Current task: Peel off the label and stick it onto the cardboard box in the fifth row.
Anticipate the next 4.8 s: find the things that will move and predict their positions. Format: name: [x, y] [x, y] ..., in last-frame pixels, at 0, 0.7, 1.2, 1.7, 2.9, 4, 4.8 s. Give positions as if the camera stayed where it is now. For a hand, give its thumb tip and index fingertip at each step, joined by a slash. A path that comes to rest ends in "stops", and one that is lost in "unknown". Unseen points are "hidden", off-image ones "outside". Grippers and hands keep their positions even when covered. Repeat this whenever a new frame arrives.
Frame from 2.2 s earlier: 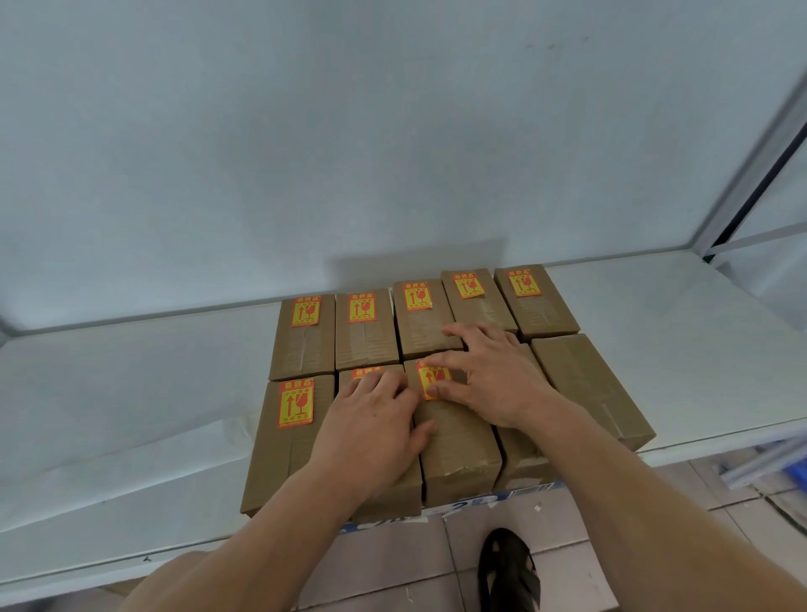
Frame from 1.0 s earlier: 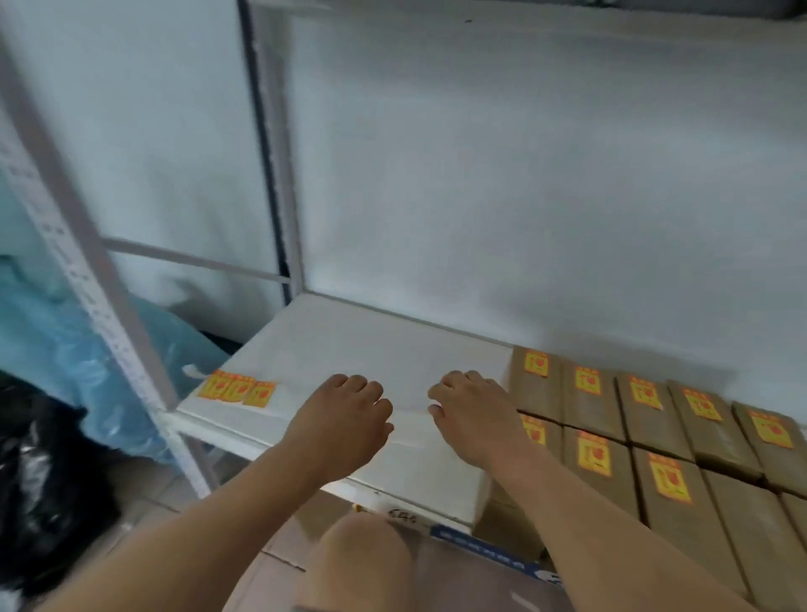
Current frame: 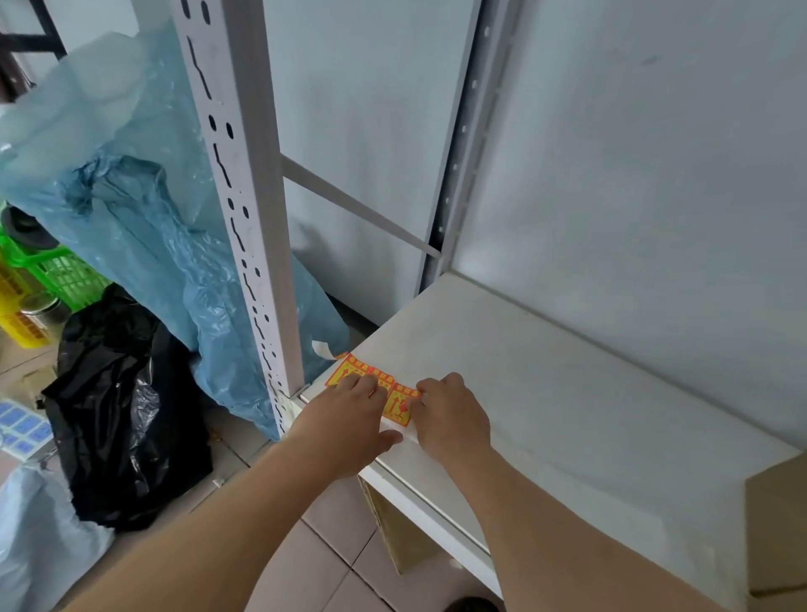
yellow and red fragile label: [400, 404] [399, 405] [402, 404] [502, 445] outside outside outside
left hand: [406, 425]/[392, 380] [410, 432]/[390, 383] [409, 436]/[387, 382] [467, 457]/[447, 421] outside outside outside
right hand: [409, 390]/[420, 378] [392, 407]/[420, 377] [411, 394]/[426, 388] [526, 428]/[526, 428] outside outside outside

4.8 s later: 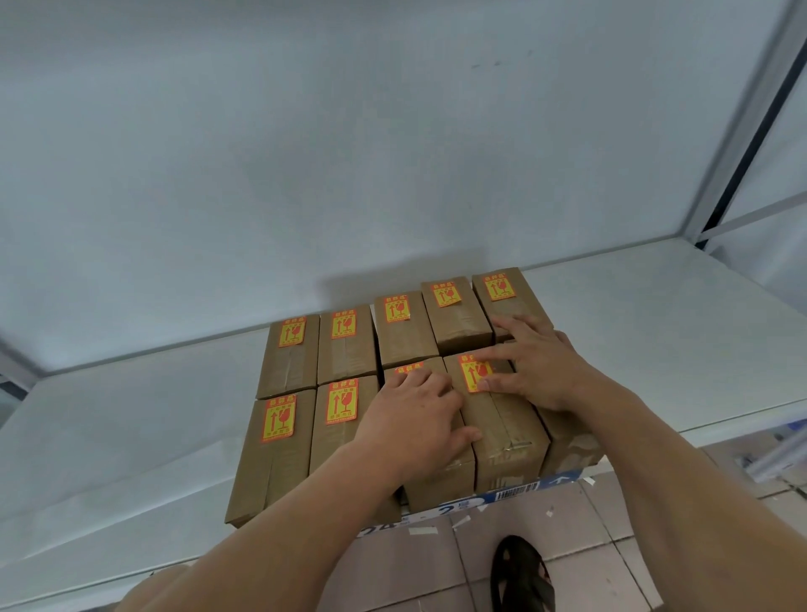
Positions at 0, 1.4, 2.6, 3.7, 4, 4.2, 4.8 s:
left hand: [480, 424]/[460, 391] [477, 421]/[459, 390] [255, 414]/[245, 427] outside outside outside outside
right hand: [477, 378]/[468, 345] [477, 379]/[471, 345] [299, 364]/[305, 356] outside outside outside outside

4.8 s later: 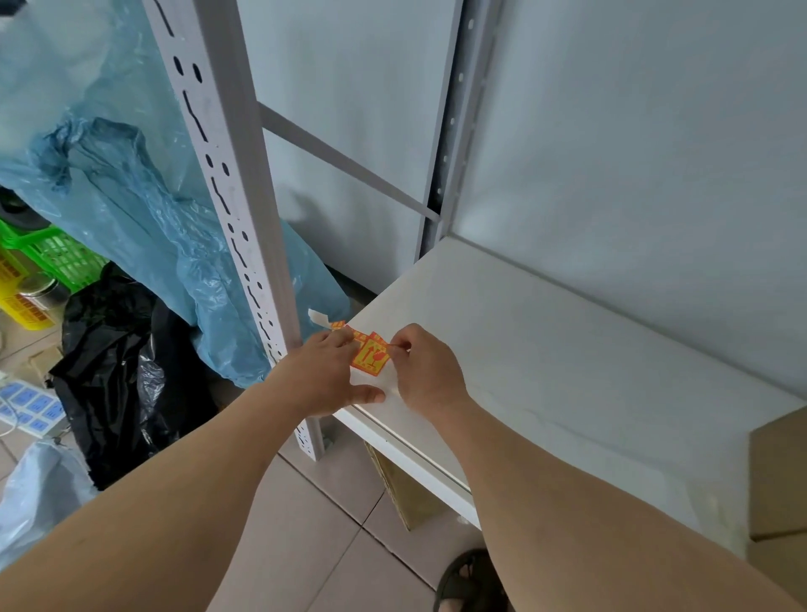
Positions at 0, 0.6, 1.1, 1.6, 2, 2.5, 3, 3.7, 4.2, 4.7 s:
yellow and red fragile label: [372, 355] [489, 397] outside outside outside outside outside outside outside outside
left hand: [382, 390]/[364, 335] [458, 417]/[450, 369] outside outside outside outside outside outside outside outside
right hand: [390, 340]/[394, 341] [512, 379]/[509, 381] outside outside outside outside outside outside outside outside

